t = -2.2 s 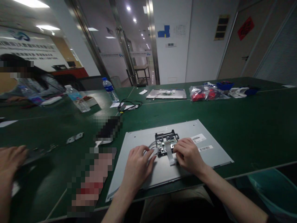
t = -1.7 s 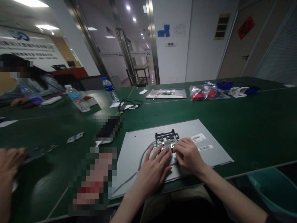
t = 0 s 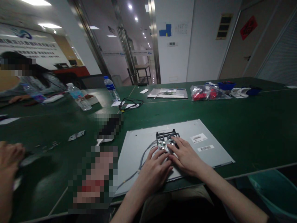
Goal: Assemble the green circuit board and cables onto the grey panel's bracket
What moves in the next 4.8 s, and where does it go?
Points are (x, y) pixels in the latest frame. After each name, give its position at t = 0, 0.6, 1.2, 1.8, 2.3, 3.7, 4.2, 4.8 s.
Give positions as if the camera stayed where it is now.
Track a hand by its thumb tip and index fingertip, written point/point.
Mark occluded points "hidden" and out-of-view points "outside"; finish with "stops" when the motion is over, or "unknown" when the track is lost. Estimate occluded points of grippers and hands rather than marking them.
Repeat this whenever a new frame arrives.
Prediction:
flat silver ribbon cable: (169, 151) (170, 153) (170, 154) (171, 155) (171, 153) (169, 152) (170, 151) (174, 157)
left hand: (172, 167)/(173, 166) (172, 168)/(176, 164) (173, 171)/(175, 172) (170, 167)/(170, 170) (166, 163)/(172, 162) (172, 167)/(175, 163) (171, 166)/(175, 162) (171, 171)/(167, 176)
right hand: (171, 156)/(167, 145) (174, 154)/(168, 145) (174, 153)/(168, 145) (174, 153)/(168, 145) (174, 153)/(168, 145) (174, 154)/(168, 144) (174, 153)/(168, 143) (187, 149)/(182, 139)

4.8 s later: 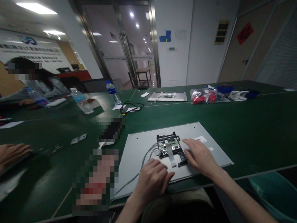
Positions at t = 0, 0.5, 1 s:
grey panel with bracket and circuit board: (173, 156) (173, 157) (178, 158)
left hand: (172, 173)/(168, 178) (167, 204)/(168, 183) (167, 213)/(168, 190)
right hand: (187, 152)/(182, 142) (206, 170)/(202, 154) (214, 173)/(210, 157)

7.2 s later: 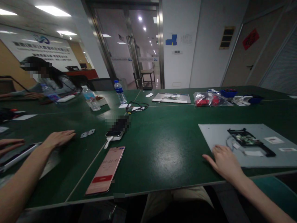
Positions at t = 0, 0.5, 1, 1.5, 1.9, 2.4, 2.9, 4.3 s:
grey panel with bracket and circuit board: (251, 144) (195, 162) (191, 163) (186, 161) (179, 158) (179, 155) stops
grey branched wire cable: (233, 147) (233, 147) (233, 147) (233, 147) (233, 147) (233, 147) (233, 147) (160, 146)
right hand: (205, 157)/(211, 152) outside/(142, 189) (212, 200)/(202, 177) (214, 190)/(209, 162) (204, 180)/(200, 155) (193, 160)/(192, 154) (188, 168)/(186, 161) (187, 164)/(186, 160)

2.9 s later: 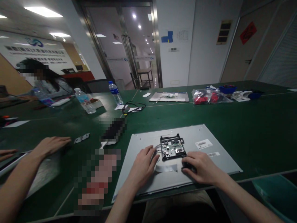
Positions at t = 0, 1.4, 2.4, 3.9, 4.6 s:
left hand: (158, 155)/(158, 149) (154, 162)/(159, 157) (156, 159)/(160, 160) (160, 158)/(162, 158) (160, 156)/(159, 159)
right hand: (186, 172)/(184, 165) (185, 167)/(184, 163) (180, 181)/(173, 171) stops

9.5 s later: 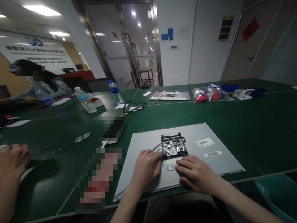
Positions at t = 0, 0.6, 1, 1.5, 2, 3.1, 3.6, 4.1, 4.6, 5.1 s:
left hand: (160, 159)/(165, 155) (160, 159)/(165, 153) (160, 157)/(163, 154) (160, 157)/(164, 153) (160, 159)/(165, 152) (159, 159)/(165, 152) (160, 159)/(165, 152) (158, 158)/(164, 152) (159, 157)/(159, 156) (159, 156)/(160, 157)

